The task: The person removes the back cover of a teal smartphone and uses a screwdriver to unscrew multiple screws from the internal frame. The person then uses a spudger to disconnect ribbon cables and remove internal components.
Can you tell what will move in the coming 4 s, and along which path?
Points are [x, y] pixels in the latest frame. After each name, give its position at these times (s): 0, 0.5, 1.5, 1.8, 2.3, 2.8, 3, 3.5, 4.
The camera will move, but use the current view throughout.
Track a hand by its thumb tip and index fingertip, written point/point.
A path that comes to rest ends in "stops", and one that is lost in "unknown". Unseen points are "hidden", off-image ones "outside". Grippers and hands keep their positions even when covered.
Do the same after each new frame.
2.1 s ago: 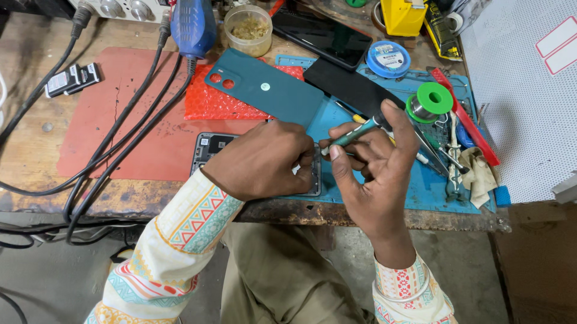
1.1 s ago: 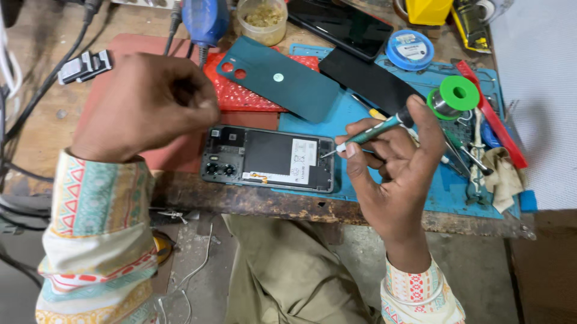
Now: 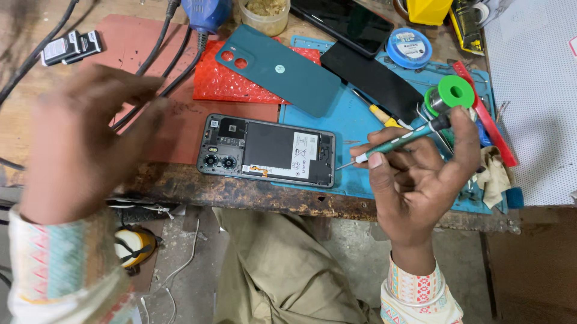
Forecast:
green precision screwdriver: [397, 142] [386, 144] [372, 140] [375, 143] [372, 145] [373, 146] [380, 146] [394, 142] [419, 145]
left hand: [159, 111]/[154, 86] [314, 195]/[306, 171] [317, 194]/[310, 170] [321, 194]/[312, 168] [349, 171]/[334, 161] [349, 175]/[336, 153] [349, 171]/[338, 157] [350, 183]/[331, 151] [199, 105]/[194, 93]
right hand: [378, 153]/[454, 118] [366, 158]/[428, 125] [361, 157]/[400, 119] [363, 157]/[406, 120] [357, 177]/[405, 127] [355, 166]/[410, 120] [366, 165]/[413, 117] [372, 157]/[443, 123] [395, 157]/[478, 135]

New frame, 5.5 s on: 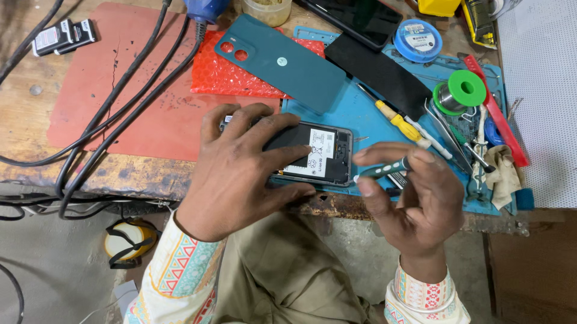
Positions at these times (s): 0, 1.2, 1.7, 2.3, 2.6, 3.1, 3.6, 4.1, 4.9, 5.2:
green precision screwdriver: [383, 170] [391, 158] [386, 167] [407, 158] [416, 160] [417, 141] [396, 153] [393, 161] [392, 163] [383, 173]
left hand: [307, 197]/[305, 152] [359, 189]/[350, 162] [361, 188]/[354, 169] [354, 199]/[343, 167] [354, 194]/[347, 175] [140, 75]/[133, 66] [179, 107]/[176, 75] [322, 190]/[319, 170] stops
right hand: [368, 180]/[422, 149] [380, 172]/[422, 135] [381, 178]/[432, 134] [390, 173]/[462, 130] [395, 173]/[472, 136] [395, 151]/[477, 121] [378, 165]/[454, 130] [374, 173]/[444, 138] [374, 176]/[441, 142] [364, 182]/[424, 150]

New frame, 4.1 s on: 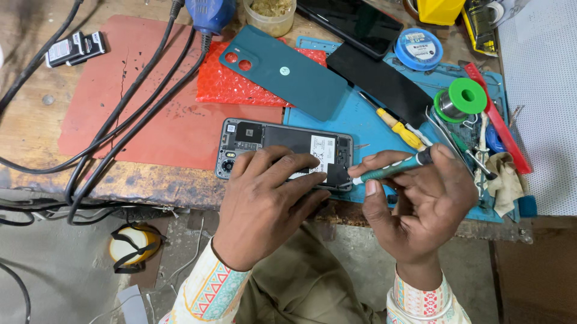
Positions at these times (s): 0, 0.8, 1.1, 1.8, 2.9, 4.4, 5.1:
green precision screwdriver: [390, 169] [390, 171] [381, 181] [372, 176] [380, 161] [409, 148] [355, 116]
opened smartphone with exposed internals: [285, 155] [283, 155] [282, 155] [284, 152] [283, 155] [284, 157] [332, 172]
left hand: [322, 197]/[319, 177] [320, 197]/[319, 178] [320, 197]/[317, 178] [342, 194]/[339, 180] [352, 199]/[326, 172] [268, 196]/[233, 105] [305, 213]/[262, 119]
right hand: [373, 181]/[440, 147] [372, 184]/[437, 151] [363, 190]/[420, 159] [363, 194]/[400, 151] [365, 176]/[421, 135] [393, 159]/[474, 133] [341, 132]/[398, 94]

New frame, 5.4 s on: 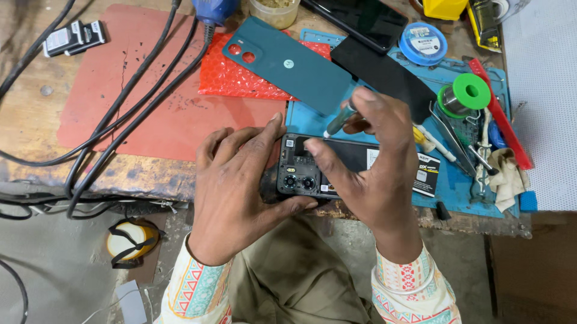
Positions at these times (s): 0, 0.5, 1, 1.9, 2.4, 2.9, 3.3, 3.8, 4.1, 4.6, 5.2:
green precision screwdriver: [341, 120] [358, 110] [358, 100] [360, 99] [372, 100] [366, 103] [368, 104] [397, 101] [393, 106] [372, 113] [345, 136]
opened smartphone with exposed internals: [345, 167] [357, 168] [350, 167] [350, 166] [345, 163] [343, 164] [344, 164] [341, 162] stops
left hand: [311, 208]/[274, 117] [315, 207]/[276, 116] [315, 169]/[298, 117] [332, 149]/[313, 109] [329, 160]/[311, 114] [326, 157]/[311, 118] [326, 157]/[312, 120] [301, 133]/[295, 123] [115, 77]/[113, 61] [175, 96]/[164, 63] [292, 195]/[274, 133]
right hand: [328, 134]/[371, 96] [343, 125]/[387, 80] [338, 125]/[389, 77] [339, 119]/[403, 74] [354, 115]/[418, 80] [351, 118]/[411, 84] [350, 120]/[411, 85] [371, 116]/[452, 92] [374, 123]/[457, 96] [355, 131]/[423, 100] [334, 148]/[386, 108]

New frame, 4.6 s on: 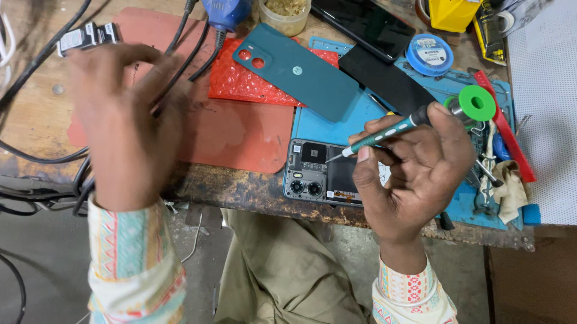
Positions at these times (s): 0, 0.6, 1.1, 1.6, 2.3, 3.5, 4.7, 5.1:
green precision screwdriver: [383, 134] [356, 156] [354, 155] [367, 150] [364, 151] [379, 153] [371, 177] [356, 166]
left hand: [190, 110]/[181, 78] [301, 210]/[285, 149] [317, 201]/[312, 154] [334, 186]/[328, 151] [334, 187]/[310, 155] [343, 201]/[325, 153] [286, 186]/[274, 139] [322, 197]/[312, 137]
right hand: [365, 150]/[434, 123] [344, 166]/[398, 131] [352, 170]/[398, 132] [354, 172]/[402, 130] [341, 172]/[407, 129] [363, 165]/[429, 137] [352, 192]/[413, 157] [346, 179]/[394, 144]

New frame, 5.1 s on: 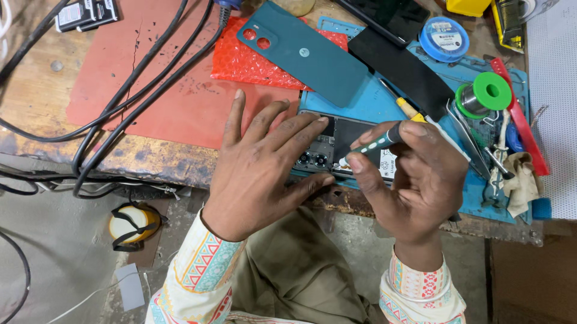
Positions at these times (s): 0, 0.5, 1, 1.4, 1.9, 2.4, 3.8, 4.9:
green precision screwdriver: [370, 148] [376, 150] [376, 150] [381, 149] [406, 143] [426, 135] [343, 140] [343, 142]
left hand: [330, 181]/[323, 118] [333, 184]/[340, 153] [345, 175]/[344, 149] [346, 173]/[343, 150] [344, 178]/[327, 148] [170, 65]/[171, 46] [291, 159]/[307, 140] [322, 166]/[311, 146]
right hand: [357, 162]/[413, 124] [364, 169]/[415, 133] [364, 167]/[426, 128] [367, 165]/[431, 130] [384, 154]/[462, 130] [403, 145]/[493, 128] [331, 156]/[371, 110] [324, 167]/[380, 119]

